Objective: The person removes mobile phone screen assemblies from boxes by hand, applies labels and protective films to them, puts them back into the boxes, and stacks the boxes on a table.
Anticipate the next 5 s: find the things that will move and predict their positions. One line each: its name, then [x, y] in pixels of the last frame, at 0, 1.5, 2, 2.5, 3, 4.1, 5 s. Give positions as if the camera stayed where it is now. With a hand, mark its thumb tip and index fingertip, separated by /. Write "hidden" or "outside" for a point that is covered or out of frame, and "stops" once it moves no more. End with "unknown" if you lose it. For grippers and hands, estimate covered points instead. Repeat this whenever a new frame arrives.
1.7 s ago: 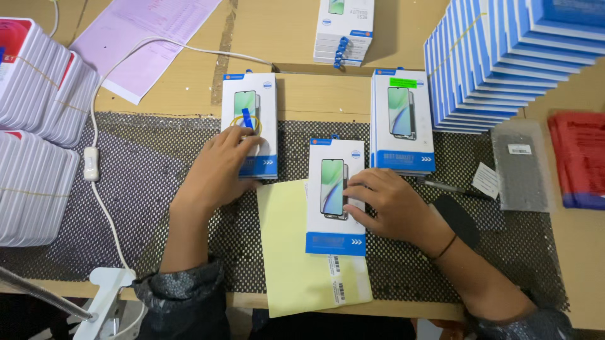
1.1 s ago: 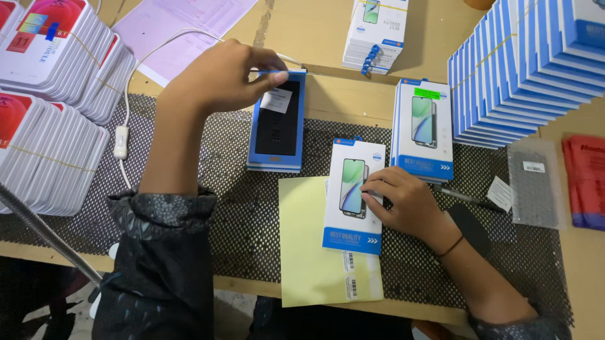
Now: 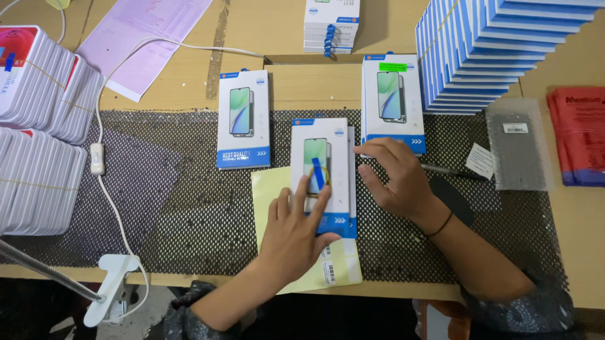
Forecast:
white and blue box with blue tape and rubber band: [320, 176] [329, 180] [333, 145] [337, 103] [344, 136] [241, 160] hidden
white and blue screen box: [352, 187] hidden hidden hidden [338, 123] [243, 164] hidden
white and blue screen box: [243, 119] [262, 112] [330, 181] [331, 171] [345, 163] [237, 110] [237, 109]
white and blue screen box with green sticker: [393, 103] [393, 103] [393, 103] [393, 103] [393, 103] [393, 105] [336, 207]
left hand: [340, 237]/[327, 188] [293, 125]/[247, 109] [329, 160]/[282, 135] [331, 173]/[296, 139] [341, 186]/[302, 136] [243, 118]/[216, 124] [334, 297]/[301, 218]
right hand: [361, 166]/[355, 153] [351, 175]/[349, 166] [356, 171]/[376, 183] [340, 187]/[350, 152] [339, 184]/[362, 135] [366, 160]/[367, 134] [334, 277]/[331, 245]

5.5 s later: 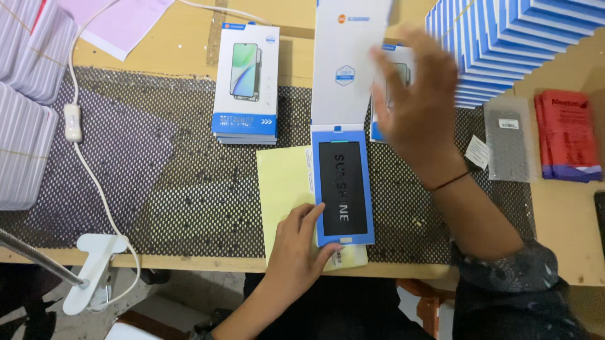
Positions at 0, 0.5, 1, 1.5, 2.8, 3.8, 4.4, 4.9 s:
black SUNSHINE foam sheet: [342, 188] [350, 187] [434, 124] [416, 138] stops
phone screen assembly with teal back: hidden hidden [347, 177] [342, 177] [381, 124] [339, 93] [349, 102] [349, 103]
clear printed protective film: hidden hidden [347, 177] [342, 177] [381, 124] [406, 151] [395, 154] [390, 156]
left hand: [340, 244]/[322, 205] [355, 236]/[320, 174] [320, 149]/[317, 139] [318, 151]/[315, 139] [379, 180]/[371, 153] [348, 159]/[332, 133] [352, 164]/[337, 135] [352, 165]/[338, 135]
right hand: [379, 80]/[377, 51] [344, 158]/[351, 147] [363, 151]/[360, 133] [328, 151]/[343, 141] [380, 142]/[381, 141] [474, 134]/[455, 128] [451, 135]/[441, 138] [444, 137]/[435, 140]

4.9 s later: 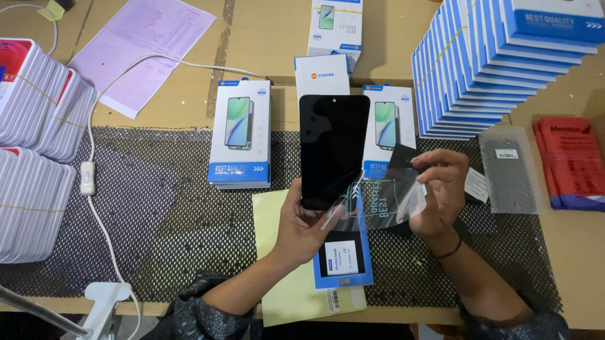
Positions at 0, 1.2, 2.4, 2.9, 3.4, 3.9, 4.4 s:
phone screen assembly with teal back: [333, 152] [364, 178] [367, 202] [370, 202] [357, 210] [331, 215] [339, 205]
clear printed protective film: [376, 201] [374, 177] [371, 202] [372, 189] [362, 201] [336, 209] [345, 198]
left hand: [340, 210]/[325, 182] [332, 208]/[330, 213] [325, 195]/[337, 220] [325, 195]/[335, 216] [312, 190]/[306, 209] [292, 183]/[304, 194] [298, 183]/[309, 197]
right hand: [428, 182]/[420, 183] [436, 161]/[434, 152] [421, 202]/[420, 195] [430, 166]/[430, 169] [417, 194]/[407, 192] [385, 219]/[382, 218] [395, 193]/[393, 192]

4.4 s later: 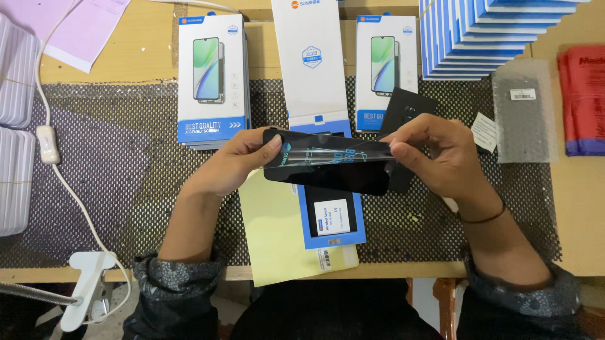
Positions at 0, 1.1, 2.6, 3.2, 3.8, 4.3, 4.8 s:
phone screen assembly with teal back: [327, 162] [334, 147] [338, 106] [339, 115] [380, 114] [478, 131] [477, 138]
clear printed protective film: [333, 154] [340, 151] [364, 148] [365, 135] [380, 113] [475, 130] [474, 137]
left hand: [280, 139]/[293, 154] [281, 129]/[273, 153] [304, 165]/[303, 126] [315, 165]/[312, 115] [347, 198]/[339, 127] [381, 187]/[384, 177] [383, 177]/[394, 162]
right hand: [390, 146]/[388, 145] [397, 163]/[395, 160] [421, 125]/[429, 117] [428, 115]/[428, 117] [434, 111]/[421, 103] [533, 120]/[525, 109] [522, 122]/[515, 118]

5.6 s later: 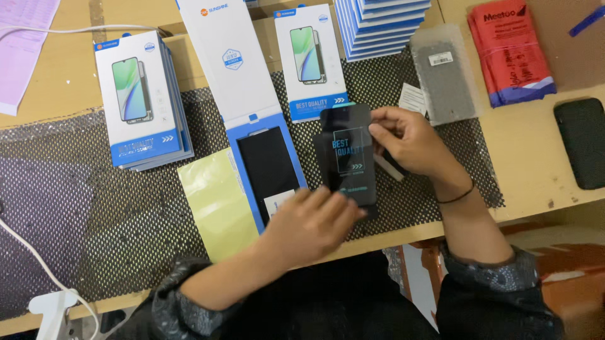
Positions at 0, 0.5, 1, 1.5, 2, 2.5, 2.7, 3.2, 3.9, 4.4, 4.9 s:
phone screen assembly with teal back: [349, 155] [346, 173] [343, 172] [343, 172] [343, 172] [343, 172] [343, 172] [339, 173] [249, 145] [263, 133] [215, 127]
clear printed protective film: [349, 155] [346, 170] [343, 169] [343, 166] [343, 162] [337, 172] [337, 172] [334, 172] hidden hidden hidden
black squeegee with felt edge: [390, 164] [384, 152] [366, 214] [365, 213] [356, 197] [331, 139] [332, 129] [391, 157] stops
left hand: [354, 215]/[351, 208] [332, 132]/[324, 128] [330, 130]/[326, 134] [336, 130]/[330, 128] [334, 120]/[331, 123] [354, 245]/[351, 238] [334, 234]/[334, 225] [245, 145]/[252, 139] [242, 155]/[270, 133] [266, 176]/[258, 126] [261, 181]/[240, 138]
right hand: [370, 128]/[362, 121] [377, 154]/[384, 128] [361, 232]/[343, 227] [360, 230]/[344, 220] [355, 208]/[338, 205] [328, 145]/[317, 146] [333, 135]/[318, 130] [341, 187]/[367, 166] [261, 201]/[246, 156] [306, 155]/[301, 133] [297, 194]/[289, 180]

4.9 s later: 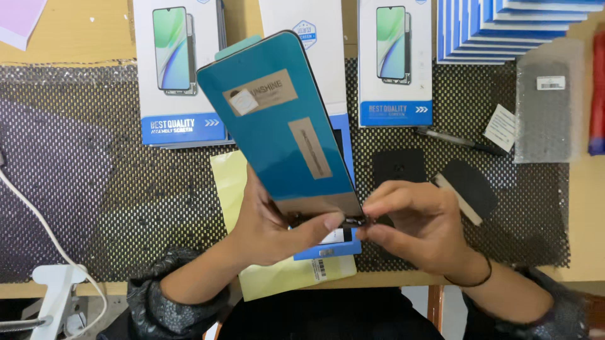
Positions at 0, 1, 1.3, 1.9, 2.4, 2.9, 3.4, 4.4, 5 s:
white and blue screen box with green sticker: [331, 203] [331, 203] [331, 203] [323, 178] [347, 152] [336, 161] stops
phone screen assembly with teal back: [282, 130] [293, 144] [293, 144] [125, 78] [212, 84] [188, 74] [183, 79] [203, 77] [211, 77]
left hand: [334, 216]/[317, 157] [346, 236]/[299, 165] [343, 235]/[300, 160] [234, 126]/[147, 91] [277, 155]/[211, 84] [268, 146]/[210, 95] [261, 140]/[205, 96] [281, 138]/[218, 99] [279, 139]/[217, 95]
right hand: [368, 233]/[361, 215] [369, 246]/[371, 236] [369, 245]/[369, 231] [324, 245]/[324, 239] [373, 222]/[372, 199] [326, 224]/[312, 196] [274, 200]/[269, 176] [274, 180]/[274, 173] [267, 180]/[269, 166]

